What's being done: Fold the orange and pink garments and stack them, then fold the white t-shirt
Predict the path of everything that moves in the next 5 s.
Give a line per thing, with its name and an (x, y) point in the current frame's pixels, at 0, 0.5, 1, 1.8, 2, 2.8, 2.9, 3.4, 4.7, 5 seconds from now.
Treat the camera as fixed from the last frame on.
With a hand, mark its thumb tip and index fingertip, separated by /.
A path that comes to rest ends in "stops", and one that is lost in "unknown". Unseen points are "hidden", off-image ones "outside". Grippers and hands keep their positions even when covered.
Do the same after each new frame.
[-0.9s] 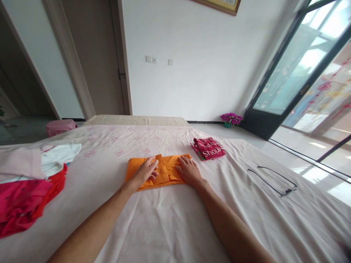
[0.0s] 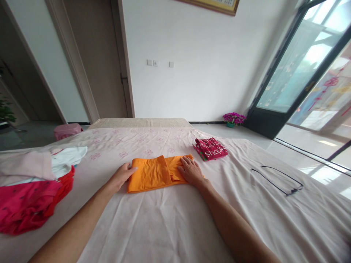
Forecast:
orange garment: (162, 172) (156, 174) (148, 176) (159, 175) (159, 176) (157, 176) (157, 176) (155, 177) (214, 147) (213, 142)
right hand: (179, 167)/(180, 159) (191, 156)/(187, 156) (189, 160)/(185, 160) (188, 163)/(184, 161) (187, 164)/(183, 162) (180, 166)/(179, 161) (177, 165)/(175, 161) (161, 168)/(162, 166) (221, 141)/(218, 137) (219, 135)/(217, 131)

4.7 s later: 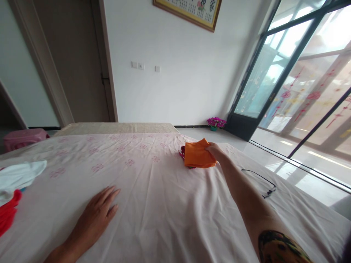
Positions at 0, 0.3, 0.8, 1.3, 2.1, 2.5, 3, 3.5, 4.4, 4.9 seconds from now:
pale pink printed t-shirt: outside outside outside outside outside outside outside outside (71, 198) (100, 201)
left hand: (115, 204)/(119, 191) (115, 204)/(120, 191) (116, 203)/(121, 190) (115, 203)/(121, 190) outside outside outside (44, 179)/(49, 170) (48, 195)/(47, 184) (98, 207)/(111, 195)
right hand: (205, 147)/(203, 143) (203, 141)/(201, 137) (193, 148)/(195, 145) (187, 155)/(188, 149) (156, 175)/(156, 168) (156, 176)/(156, 169) (156, 176)/(155, 169) (157, 176)/(155, 169) (156, 176)/(155, 169) (155, 176)/(152, 173)

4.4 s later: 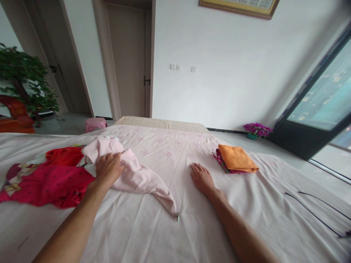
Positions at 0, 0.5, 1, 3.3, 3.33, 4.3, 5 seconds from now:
pale pink printed t-shirt: (129, 172) (155, 179) (152, 181) (170, 155) (170, 155) (170, 172) (168, 173)
left hand: (121, 165)/(120, 157) (160, 181)/(165, 176) (137, 173)/(134, 168) (139, 160)/(138, 158) (139, 162)/(139, 159) unknown
right hand: (192, 172)/(191, 166) (193, 171)/(189, 168) (189, 170)/(185, 165) (206, 166)/(206, 167) (206, 167)/(206, 166) (193, 160)/(192, 155) (194, 160)/(196, 155)

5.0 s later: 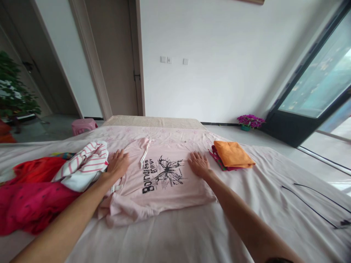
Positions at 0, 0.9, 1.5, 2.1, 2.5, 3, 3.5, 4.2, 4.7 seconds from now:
left hand: (130, 161)/(133, 155) (112, 193)/(117, 181) (104, 201)/(108, 189) (103, 201)/(107, 192) (98, 217)/(105, 210) (115, 241)/(113, 241) (102, 219)/(103, 210) (90, 216)/(98, 209) unknown
right hand: (189, 160)/(191, 153) (184, 181)/(184, 169) (188, 178)/(187, 173) (189, 178)/(188, 174) (189, 178)/(188, 174) (189, 179)/(187, 174) (192, 183)/(189, 178) (210, 215)/(201, 216) (172, 184)/(171, 171)

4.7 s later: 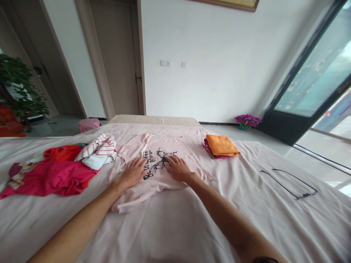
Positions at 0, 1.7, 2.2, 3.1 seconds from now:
white garment with red stripes: (99, 151) (59, 141) (51, 145) (51, 145)
bright red garment: (63, 153) (68, 155) (69, 155) (71, 156)
magenta dotted garment: (51, 178) (43, 179) (36, 177) (36, 177)
right hand: (168, 166)/(168, 157) (196, 162)/(195, 158) (196, 162)/(195, 159) (161, 165)/(159, 169)

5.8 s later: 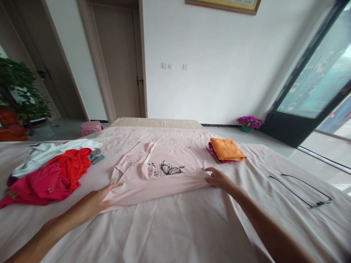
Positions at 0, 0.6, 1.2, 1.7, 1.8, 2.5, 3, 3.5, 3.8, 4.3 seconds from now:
left hand: (111, 198)/(118, 183) (151, 185)/(151, 172) (132, 164)/(133, 159) (142, 175)/(143, 165) (140, 181)/(141, 169) (147, 180)/(147, 169) (144, 183)/(145, 171) (124, 177)/(126, 170) (117, 189)/(116, 180) (117, 190)/(120, 176)
right hand: (209, 178)/(207, 171) (164, 183)/(162, 171) (177, 171)/(176, 163) (178, 171)/(176, 163) (178, 170)/(176, 163) (178, 170)/(177, 163) (188, 167)/(189, 161) (191, 166)/(189, 163) (180, 168)/(176, 162) (154, 177)/(148, 167)

